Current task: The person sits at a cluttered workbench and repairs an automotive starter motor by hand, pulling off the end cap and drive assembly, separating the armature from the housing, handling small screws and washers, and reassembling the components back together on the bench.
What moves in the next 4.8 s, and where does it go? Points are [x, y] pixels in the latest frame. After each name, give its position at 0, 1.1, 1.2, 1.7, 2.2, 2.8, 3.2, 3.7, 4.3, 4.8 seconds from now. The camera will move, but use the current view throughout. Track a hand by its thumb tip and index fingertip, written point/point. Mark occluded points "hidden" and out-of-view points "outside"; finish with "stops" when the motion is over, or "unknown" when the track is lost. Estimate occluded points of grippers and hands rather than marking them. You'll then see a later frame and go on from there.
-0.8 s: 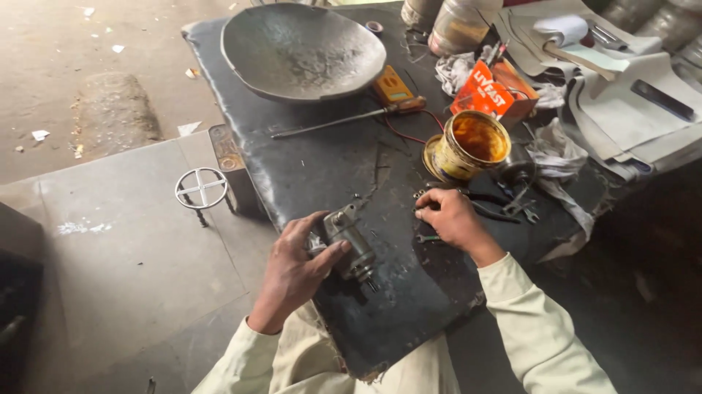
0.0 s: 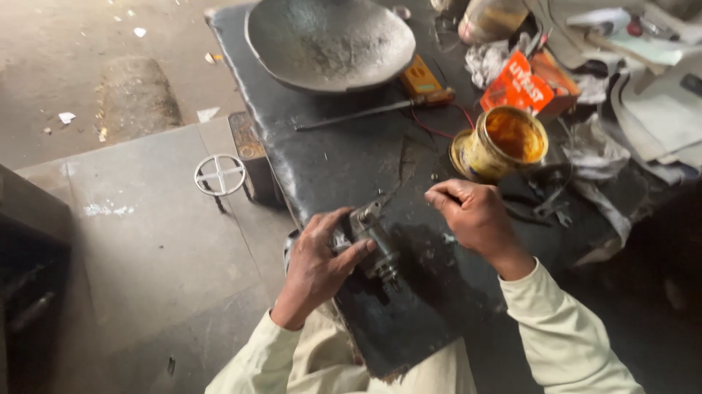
gray cylindrical starter motor: [374, 240] [392, 253] [392, 249] [392, 249] [392, 249] [381, 249] [379, 244] [380, 245] stops
small white rag: [338, 238] [343, 262] [344, 264] [327, 312] [313, 302] [296, 290] stops
small greenish metal spanner: [451, 238] [451, 238] [451, 238] [451, 238] [441, 227] hidden hidden hidden [438, 232] [435, 235]
left hand: [370, 242]/[348, 207] [375, 241]/[344, 211] [356, 255]/[332, 226] [320, 293]/[340, 291] [393, 271]/[396, 199] [401, 262]/[368, 207] stops
right hand: [433, 191]/[434, 186] [418, 274]/[424, 271] [431, 286]/[436, 281] [365, 387]/[354, 344] [445, 226]/[447, 225] [441, 234]/[435, 222] [423, 229]/[420, 219] [436, 242]/[432, 233] [438, 235]/[434, 229] [435, 240]/[436, 235]

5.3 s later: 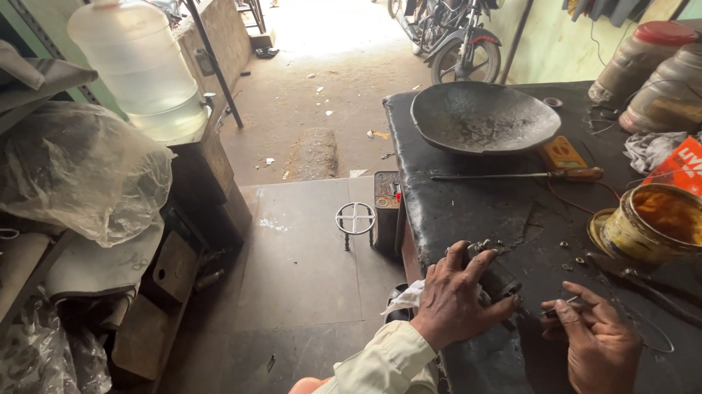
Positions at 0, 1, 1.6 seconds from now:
small greenish metal spanner: [562, 305] [541, 309] [513, 298]
right hand: [561, 303]/[562, 290] [556, 300]/[555, 283] [526, 296]/[522, 283]

